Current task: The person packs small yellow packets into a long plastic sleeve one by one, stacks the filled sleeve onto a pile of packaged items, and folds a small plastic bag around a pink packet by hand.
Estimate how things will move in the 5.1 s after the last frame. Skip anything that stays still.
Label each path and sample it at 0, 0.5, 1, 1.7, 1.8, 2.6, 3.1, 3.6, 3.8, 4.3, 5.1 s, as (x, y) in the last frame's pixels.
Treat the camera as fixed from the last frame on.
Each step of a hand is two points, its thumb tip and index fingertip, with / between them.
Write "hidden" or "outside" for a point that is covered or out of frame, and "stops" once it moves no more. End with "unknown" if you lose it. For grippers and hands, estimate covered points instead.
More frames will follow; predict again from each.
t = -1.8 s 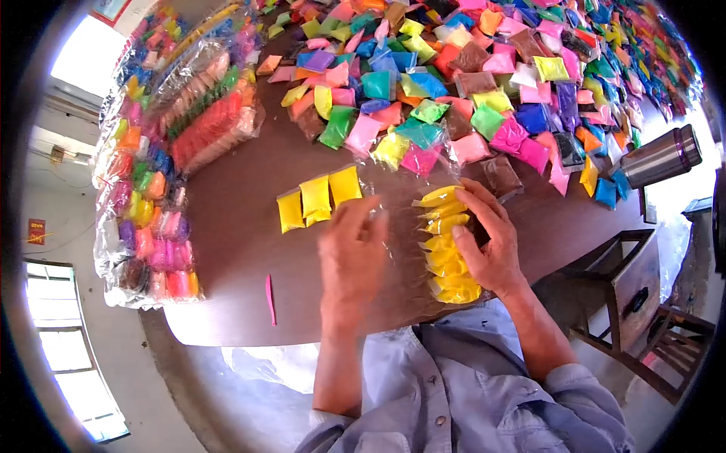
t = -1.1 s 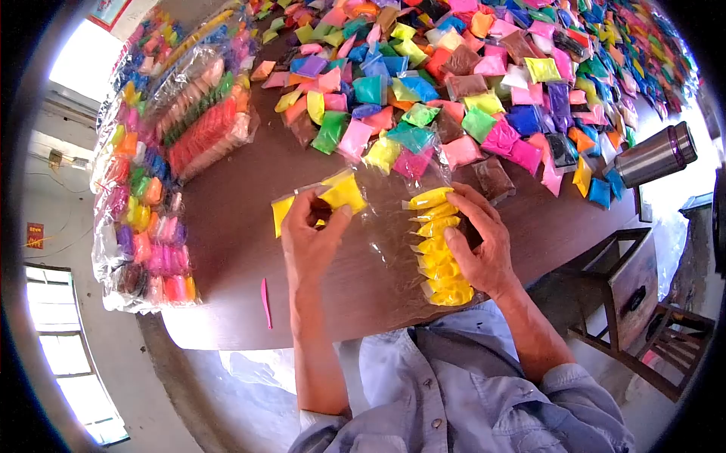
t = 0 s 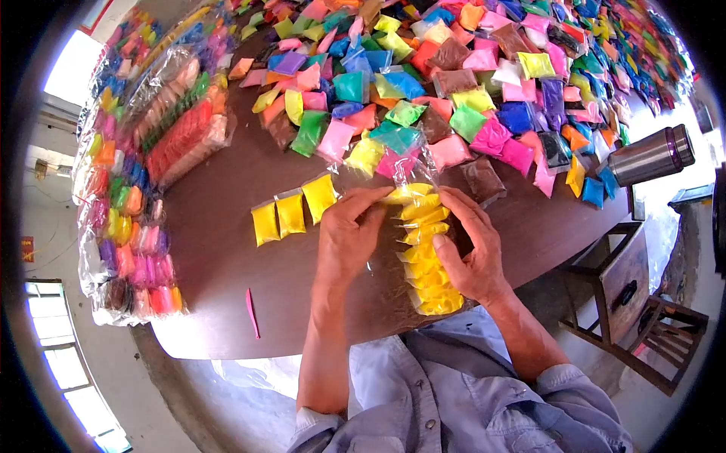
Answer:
long clear plastic sleeve of yellow packets: (425, 247) (427, 247) (430, 262) stops
small yellow packet: (408, 194) (414, 190) (423, 211) stops
small yellow packet: (320, 196) (320, 196) (320, 196) (326, 199) (326, 198) (328, 221) (405, 204) (423, 195) stops
small yellow packet: (290, 213) (290, 213) (290, 213) (290, 213) (290, 213) (290, 213) (290, 213) (290, 213) (290, 213) (290, 213) (323, 195)
left hand: (381, 208)/(386, 190) (379, 211)/(392, 189) (388, 236)/(398, 202) (327, 210)/(323, 195) (320, 205)/(311, 193) (318, 229)/(307, 195) (380, 215)/(379, 200) (392, 211)/(396, 195) (394, 206)/(402, 191) (359, 211)/(363, 192) (304, 205)/(298, 191)
right hand: (440, 239)/(445, 195) (443, 231)/(448, 186) (445, 248)/(448, 210) (447, 245)/(452, 206) (448, 245)/(451, 206) (449, 244)/(452, 208) (447, 239)/(456, 195) (443, 234)/(451, 188) (441, 234)/(449, 189) stops

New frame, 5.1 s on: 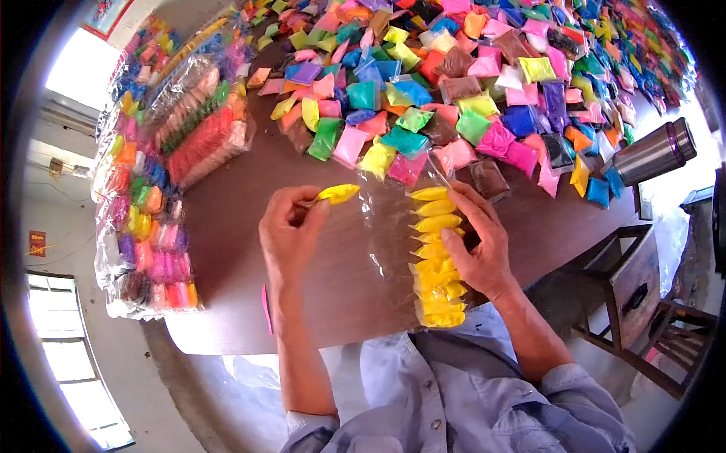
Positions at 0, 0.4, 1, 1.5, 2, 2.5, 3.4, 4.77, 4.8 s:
small yellow packet: (337, 194) (407, 183) (431, 181) (437, 181) (433, 181) (434, 183) (433, 181) hidden hidden
small yellow packet: (283, 221) (283, 221) (283, 221) (283, 221) (285, 220) (304, 226) (414, 176) (434, 167) (434, 167)
left hand: (320, 203)/(314, 191) (386, 191)/(383, 177) (404, 191)/(405, 178) (411, 188)/(418, 177) (296, 210)/(287, 196) (302, 231)/(288, 215) (391, 191)/(391, 172) (317, 230)/(314, 222) (313, 234)/(311, 226)
right hand: (449, 231)/(454, 193) (451, 230)/(460, 186) (450, 219)/(458, 173) (449, 218)/(458, 172) (448, 220)/(455, 177) (448, 220)/(457, 178) (447, 219)/(455, 178) (451, 218)/(454, 185) (453, 217)/(455, 184)

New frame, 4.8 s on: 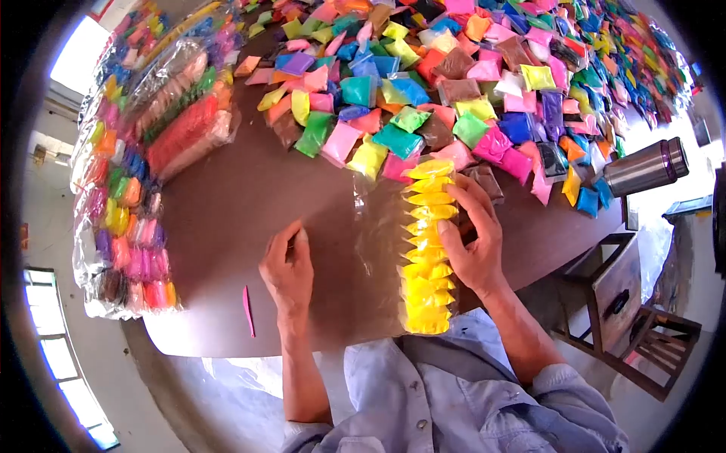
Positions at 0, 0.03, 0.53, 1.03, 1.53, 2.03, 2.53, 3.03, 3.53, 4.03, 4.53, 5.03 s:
long clear plastic sleeve of yellow packets: (428, 248) (427, 249) (427, 250) (429, 249) (429, 248) (429, 248) (428, 250) (429, 249) (428, 250) (401, 253) (340, 272) (318, 285)
left hand: (303, 231)/(301, 222) (299, 235)/(297, 226) (294, 237)/(293, 230) (292, 235)/(290, 228) (291, 233)/(291, 226) (291, 235)/(291, 228) (404, 269)/(395, 250) (403, 295)/(392, 269) (405, 330)/(386, 303) (360, 323)/(350, 302) (311, 294)/(287, 274) (300, 293)/(286, 278)
right hand: (446, 224)/(451, 190) (448, 223)/(452, 190) (447, 218)/(453, 189) (464, 228)/(459, 210) (461, 233)/(457, 215) (456, 238)/(456, 215) (455, 238)/(457, 215) (455, 238)/(457, 215) (455, 237)/(456, 214) (433, 262)/(435, 236) (414, 269)/(409, 241) (330, 287)/(309, 262)

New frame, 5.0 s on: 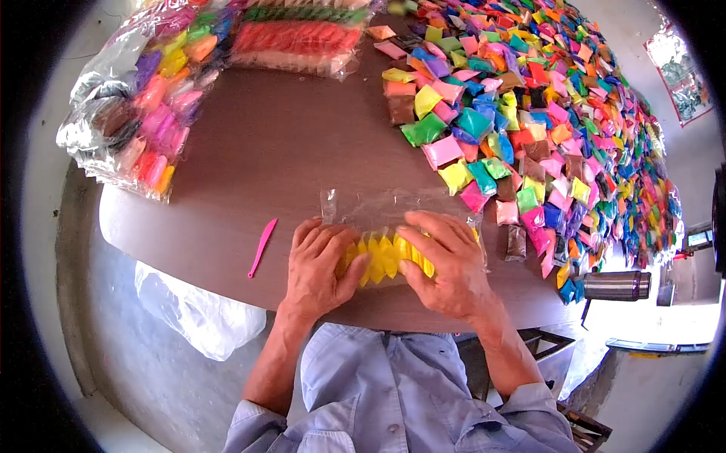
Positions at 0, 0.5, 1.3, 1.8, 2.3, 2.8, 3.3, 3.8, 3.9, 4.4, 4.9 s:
long clear plastic sleeve of yellow packets: (395, 255) (391, 260) (404, 259) (425, 260) (434, 260) (432, 261) (419, 259) (412, 259) (413, 260) (416, 257) (419, 256)
left hand: (360, 255)/(354, 234) (358, 250)/(357, 245) (358, 250)/(358, 234) (407, 247)/(406, 239) (435, 247)/(434, 236) (401, 216)/(400, 201) (358, 202)/(346, 183) (362, 209)/(352, 198) (365, 213)/(355, 203) (357, 228)/(358, 219) (354, 248)/(360, 244)
right hand: (410, 261)/(409, 231) (380, 257)/(372, 239) (458, 249)/(456, 233) (458, 243)/(460, 238) (461, 244)/(465, 240) (471, 245)/(474, 234) (402, 303)/(402, 279) (396, 299)/(400, 268) (397, 297)/(401, 266) stops

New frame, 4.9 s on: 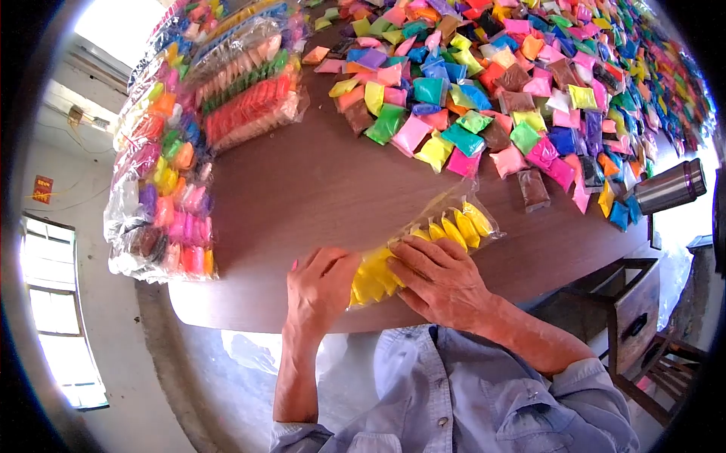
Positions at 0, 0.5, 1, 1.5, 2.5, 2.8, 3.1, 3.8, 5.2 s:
long clear plastic sleeve of yellow packets: (414, 249) (412, 250) (405, 252) (413, 255) (414, 255) (414, 257) (415, 256) (390, 221) (233, 96)
left hand: (350, 264)/(352, 260) (354, 273)/(356, 267) (356, 292)/(362, 276) (355, 292)/(363, 278) (353, 295)/(360, 277) (371, 307)/(362, 281) (367, 302)/(359, 279) (326, 238)/(328, 236) (186, 126)/(195, 125)
right hand: (405, 290)/(395, 265) (405, 289)/(392, 264) (406, 291)/(394, 267) (450, 225)/(438, 200) (471, 233)/(457, 224) (467, 252)/(458, 226) (471, 250)/(455, 223) (441, 194)/(449, 189) (268, 66)/(280, 74)

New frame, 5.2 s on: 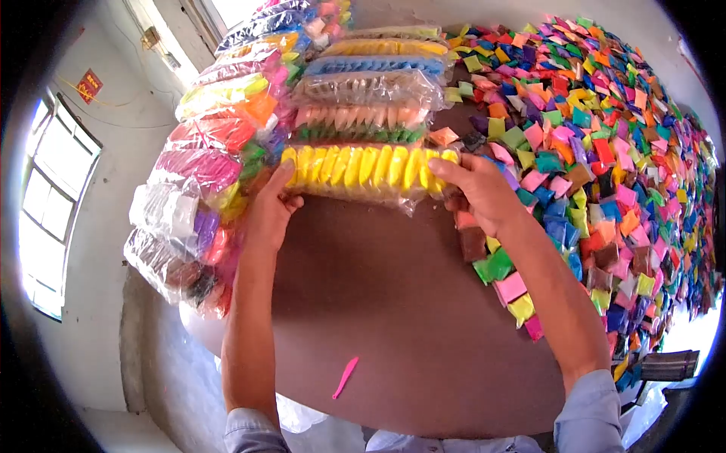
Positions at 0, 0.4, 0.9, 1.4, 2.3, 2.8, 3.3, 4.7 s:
long clear plastic sleeve of yellow packets: (366, 168) (355, 154) stops
left hand: (286, 163)/(294, 163) (288, 147)/(294, 155) (310, 179)/(287, 165) (330, 179)/(334, 158) (312, 176)/(310, 153) (287, 271)/(274, 248) (285, 341)/(280, 330) (280, 332)/(274, 322)
right hand: (430, 163)/(431, 171) (402, 140)/(410, 147) (401, 140)/(414, 143) (395, 149)/(409, 152) (398, 170)/(412, 141) (448, 324)/(458, 302) (517, 405)/(522, 396) (522, 404)/(526, 398)

